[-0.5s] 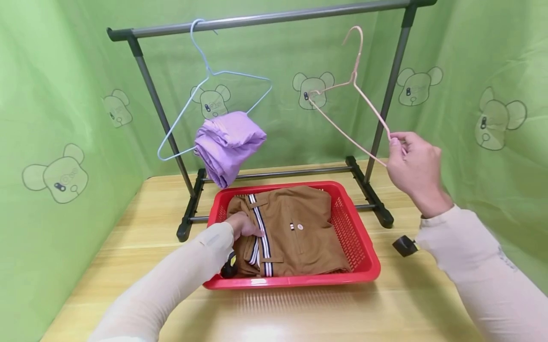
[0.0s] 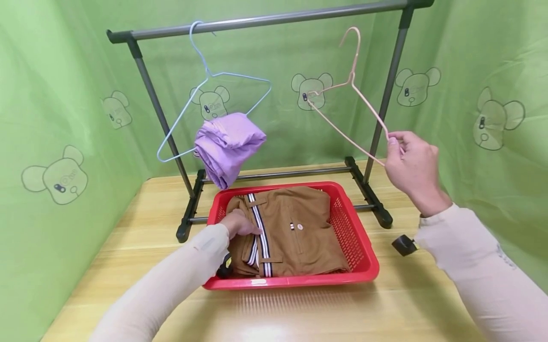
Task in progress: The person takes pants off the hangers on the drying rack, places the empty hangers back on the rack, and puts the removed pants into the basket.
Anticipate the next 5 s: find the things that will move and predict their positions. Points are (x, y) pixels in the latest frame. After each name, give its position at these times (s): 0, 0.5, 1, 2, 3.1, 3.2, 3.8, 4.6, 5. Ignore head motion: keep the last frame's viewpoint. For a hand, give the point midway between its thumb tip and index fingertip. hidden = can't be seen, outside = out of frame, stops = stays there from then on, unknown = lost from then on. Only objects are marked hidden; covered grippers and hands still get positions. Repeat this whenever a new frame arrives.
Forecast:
pink wire hanger: (350, 106) (351, 106) (352, 102) (358, 83) (352, 79) (352, 81) (353, 87) stops
left hand: (265, 222) (257, 211) (247, 200) (233, 208) (229, 215) stops
right hand: (400, 138) (402, 136) (404, 134) (412, 114) (404, 108) (404, 109) (402, 114) (400, 140) (387, 167)

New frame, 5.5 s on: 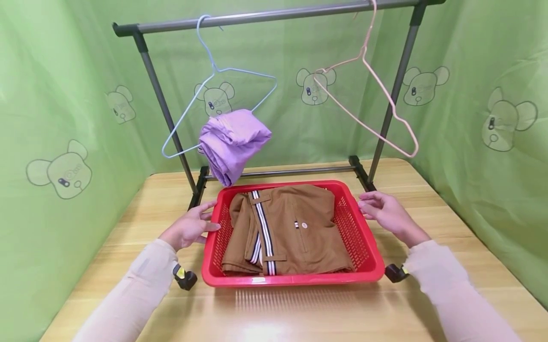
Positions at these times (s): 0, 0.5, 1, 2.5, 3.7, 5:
light blue wire hanger: (216, 89) (216, 89) (216, 89) (212, 92) (208, 91) (206, 83)
folded purple pants: (233, 143) (233, 143) (233, 143) (228, 148) (222, 147) (220, 142)
left hand: (232, 213) (233, 212) (214, 189) (191, 132) (186, 126) (181, 121)

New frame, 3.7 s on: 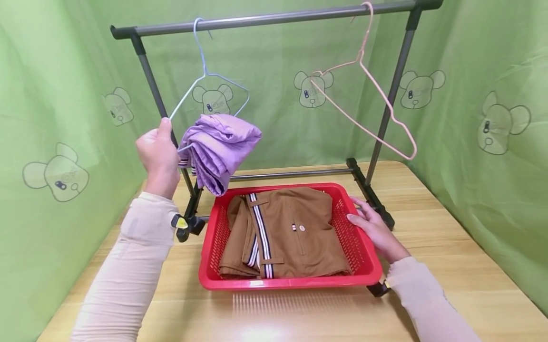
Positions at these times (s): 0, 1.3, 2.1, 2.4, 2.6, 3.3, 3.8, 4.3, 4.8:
light blue wire hanger: (205, 93) (204, 85) (200, 79) (199, 78) (197, 77) (199, 82) (201, 86) (202, 85) (209, 91)
left hand: (184, 128) (179, 123) (172, 120) (169, 120) (168, 121) (166, 127) (167, 132) (167, 131) (173, 134)
right hand: (361, 204) (362, 204) (361, 205) (361, 204) (362, 204) (361, 203) (362, 205) (367, 196) (366, 186)

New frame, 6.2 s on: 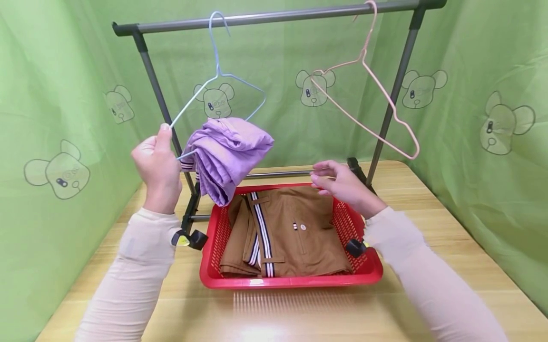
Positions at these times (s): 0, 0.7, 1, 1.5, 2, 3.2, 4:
light blue wire hanger: (218, 94) (218, 94) (219, 96) (221, 96) (223, 96) (233, 101) (237, 100)
folded purple pants: (229, 156) (227, 155) (229, 155) (231, 157) (232, 157) (239, 161) (244, 160)
left hand: (183, 137) (183, 138) (186, 139) (190, 139) (192, 139) (200, 144) (202, 147)
right hand: (325, 173) (302, 174) (296, 170) (286, 163) (282, 157) (266, 148) (274, 147)

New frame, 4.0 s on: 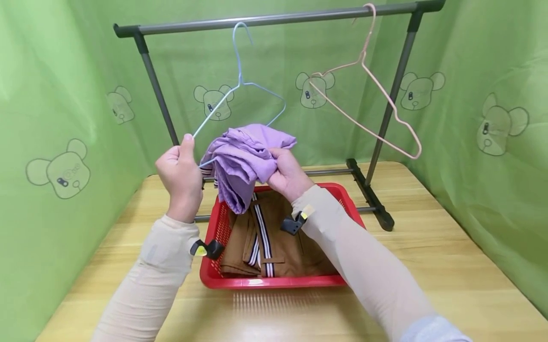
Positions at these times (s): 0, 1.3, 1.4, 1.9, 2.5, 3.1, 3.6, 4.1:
folded purple pants: (245, 161) (249, 155) (249, 154) (251, 149) (254, 141) (259, 134) stops
right hand: (275, 148) (279, 140) (280, 140) (283, 136) (286, 130) (294, 127) stops

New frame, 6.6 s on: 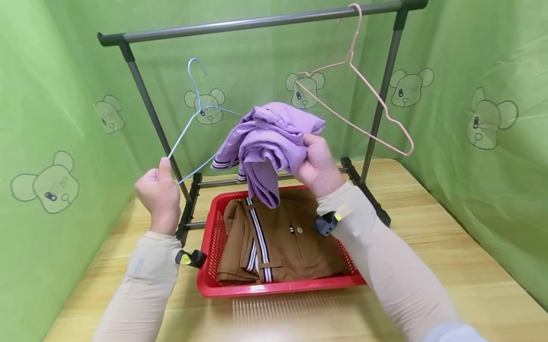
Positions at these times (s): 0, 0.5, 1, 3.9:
light blue wire hanger: (201, 127) (200, 128) (197, 128) (189, 123)
folded purple pants: (269, 146) (259, 156) (248, 166) (251, 203)
left hand: (182, 170) (183, 170) (181, 170) (171, 167)
right hand: (302, 130) (292, 141) (281, 151) (294, 189)

